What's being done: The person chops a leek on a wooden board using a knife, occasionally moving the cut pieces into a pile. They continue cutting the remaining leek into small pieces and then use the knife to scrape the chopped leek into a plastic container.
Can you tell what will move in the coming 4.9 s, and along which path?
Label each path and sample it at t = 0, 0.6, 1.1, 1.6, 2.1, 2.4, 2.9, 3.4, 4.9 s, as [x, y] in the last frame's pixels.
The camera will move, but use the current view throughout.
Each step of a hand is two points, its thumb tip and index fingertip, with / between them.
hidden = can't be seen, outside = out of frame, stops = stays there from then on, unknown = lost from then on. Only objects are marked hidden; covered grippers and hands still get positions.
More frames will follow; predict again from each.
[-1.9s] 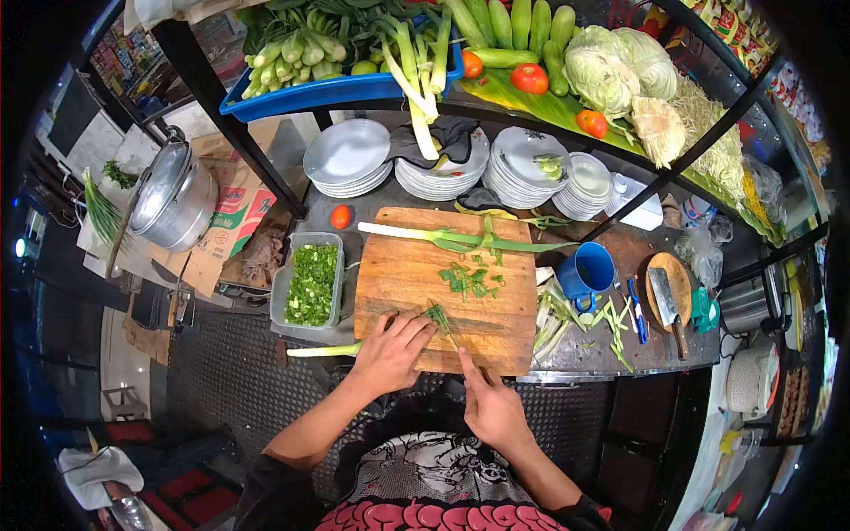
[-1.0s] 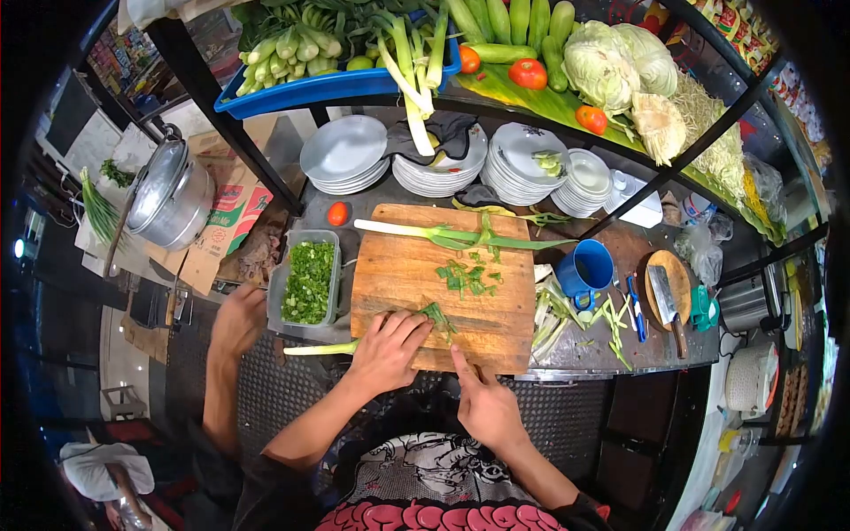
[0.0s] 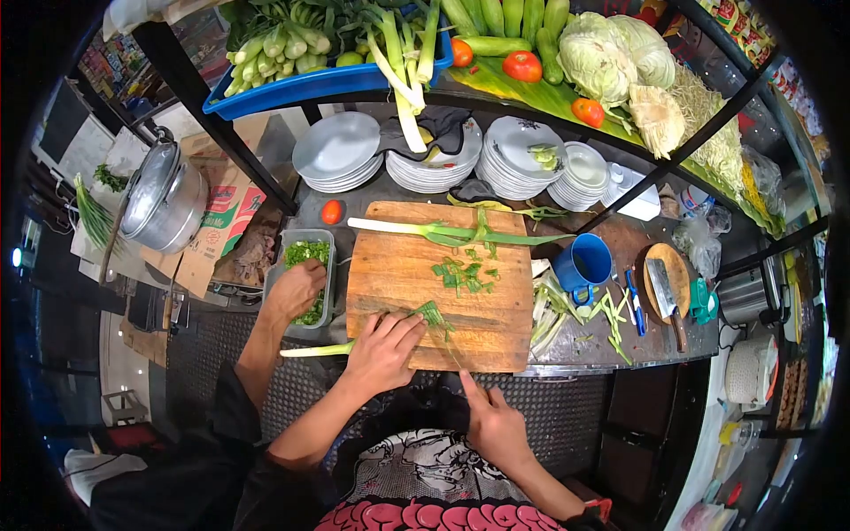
kitchen knife: [456, 357] [442, 339] [451, 349] [455, 358] [437, 340] [456, 365] [433, 340] [453, 362] [435, 342]
right hand: [475, 413]/[464, 369] [460, 390]/[450, 347] [466, 400]/[460, 361] [478, 416]/[466, 376] [457, 388]/[445, 346] [479, 419]/[471, 381] [452, 390]/[445, 350] [476, 414]/[467, 376] [448, 391]/[440, 348]

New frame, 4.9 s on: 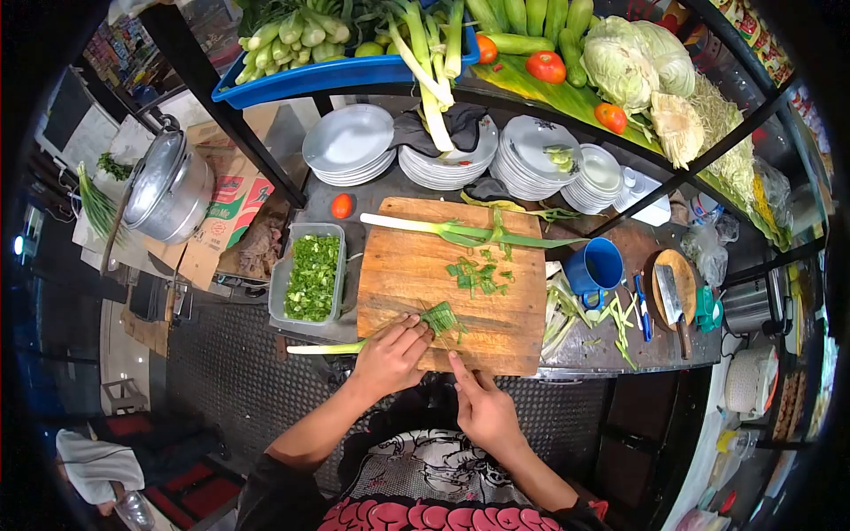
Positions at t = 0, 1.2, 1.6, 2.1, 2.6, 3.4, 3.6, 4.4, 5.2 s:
kitchen knife: [448, 344] [465, 373] [482, 362] [461, 354] [500, 354] [516, 361] [522, 339] [455, 353] [441, 341]
left hand: [416, 364]/[427, 334] [417, 363]/[428, 335] [417, 371]/[428, 335] [424, 378]/[428, 336] [424, 374]/[427, 335] [418, 342]/[417, 322] [423, 346]/[420, 328] [419, 337]/[421, 329] [422, 327]/[421, 326]
right hand: [459, 393]/[453, 350] [487, 426]/[479, 389] [500, 414]/[497, 381] [488, 400]/[481, 364] [530, 386]/[525, 360] [550, 375]/[540, 355] [556, 363]/[544, 344] [471, 407]/[471, 368] [448, 397]/[450, 349]

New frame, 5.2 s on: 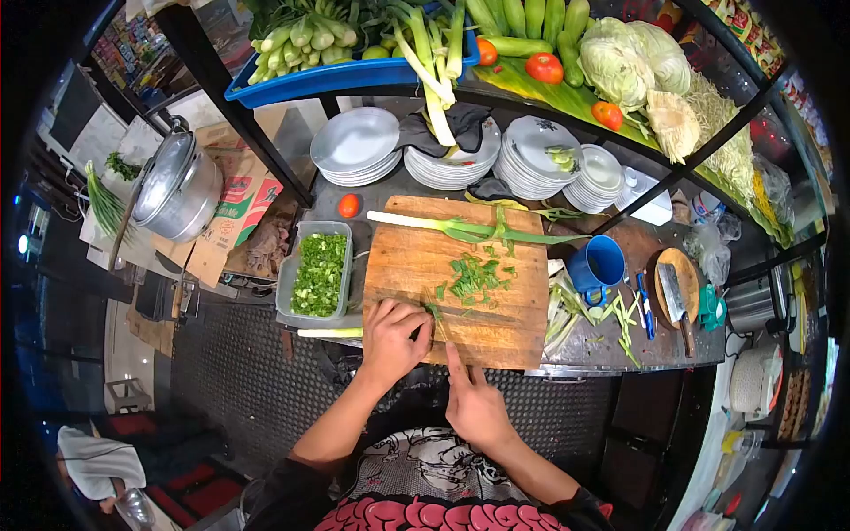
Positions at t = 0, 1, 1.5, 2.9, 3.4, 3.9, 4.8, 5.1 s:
kitchen knife: [445, 335] [443, 336] [452, 348] [442, 340] [445, 347] [460, 364] [445, 353] [451, 359]
right hand: [452, 390]/[453, 341] [452, 386]/[452, 342] [462, 402]/[464, 358] [453, 393]/[452, 354] [453, 401]/[453, 358] [472, 420]/[472, 383] [456, 407]/[454, 365] [460, 414]/[461, 375]

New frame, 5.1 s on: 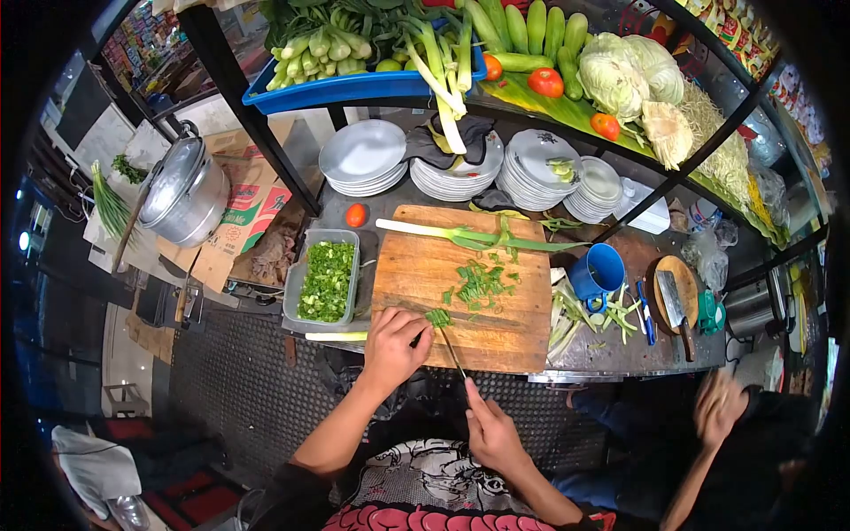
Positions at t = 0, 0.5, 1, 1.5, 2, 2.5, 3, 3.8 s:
kitchen knife: [458, 362] [452, 355] [444, 340] [452, 355] [447, 350] [450, 351] [450, 352] [462, 367]
right hand: [467, 417]/[468, 377] [461, 406]/[461, 368] [451, 391]/[451, 348] [462, 407]/[461, 367] [457, 400]/[456, 362] [462, 402]/[461, 367] [460, 402]/[459, 365] [481, 422]/[477, 382]

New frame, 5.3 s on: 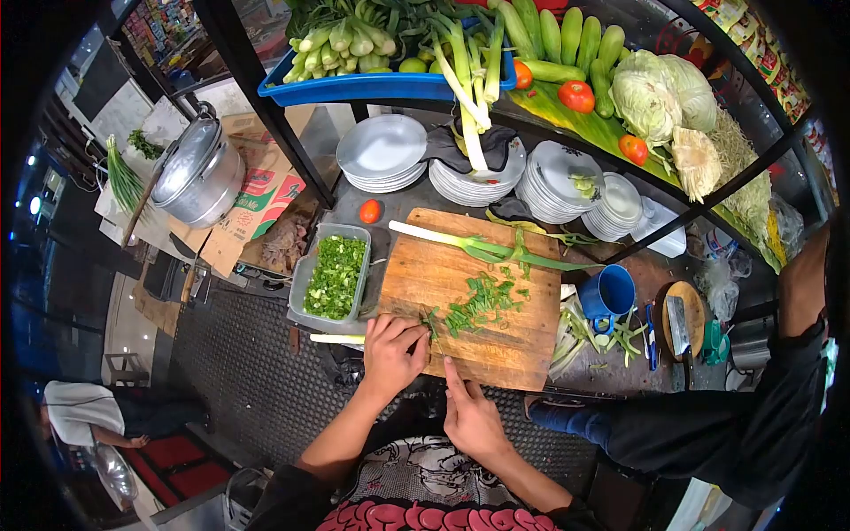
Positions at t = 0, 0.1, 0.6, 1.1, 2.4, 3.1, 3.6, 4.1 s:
kitchen knife: [444, 349] [444, 349] [448, 352] [452, 362] [444, 353] [437, 347] [432, 339] [455, 371]
right hand: [452, 400]/[450, 358] [450, 398]/[449, 355] [458, 403]/[455, 360] [462, 415]/[463, 377] [452, 406]/[454, 366] [444, 397]/[444, 355] [440, 391]/[441, 347] [468, 428]/[466, 391]

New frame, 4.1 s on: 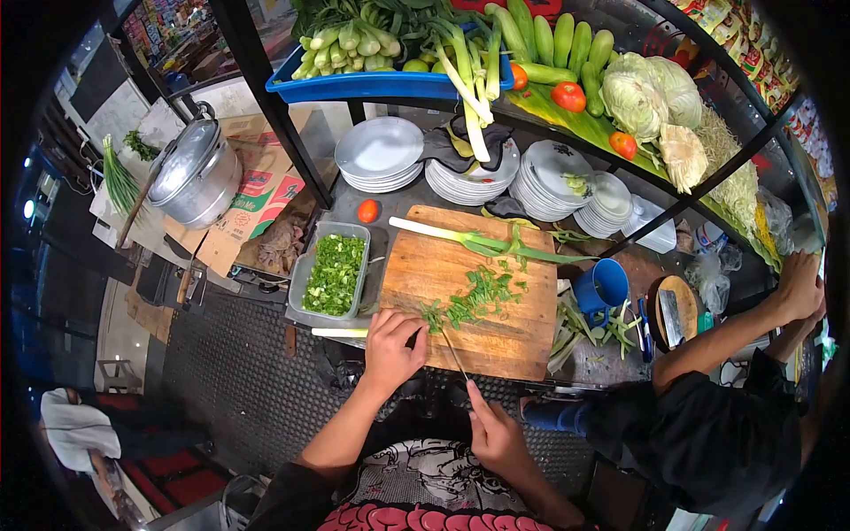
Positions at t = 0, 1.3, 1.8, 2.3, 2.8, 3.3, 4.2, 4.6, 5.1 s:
kitchen knife: [458, 361] [453, 354] [436, 335] [458, 363] [434, 337] [462, 367] [443, 343] [430, 335] [446, 364]
left hand: [424, 329]/[423, 327] [423, 330]/[424, 325] [421, 329]/[421, 325] [420, 327]/[421, 323] [421, 328]/[421, 324] [419, 329]/[421, 324] [408, 327]/[407, 317] stops
right hand: [473, 418]/[470, 380] [467, 409]/[464, 371] [447, 387]/[444, 346] [470, 420]/[469, 384] [444, 382]/[443, 344] [471, 422]/[472, 388] [456, 395]/[455, 357] [440, 387]/[439, 346] [463, 422]/[460, 383]

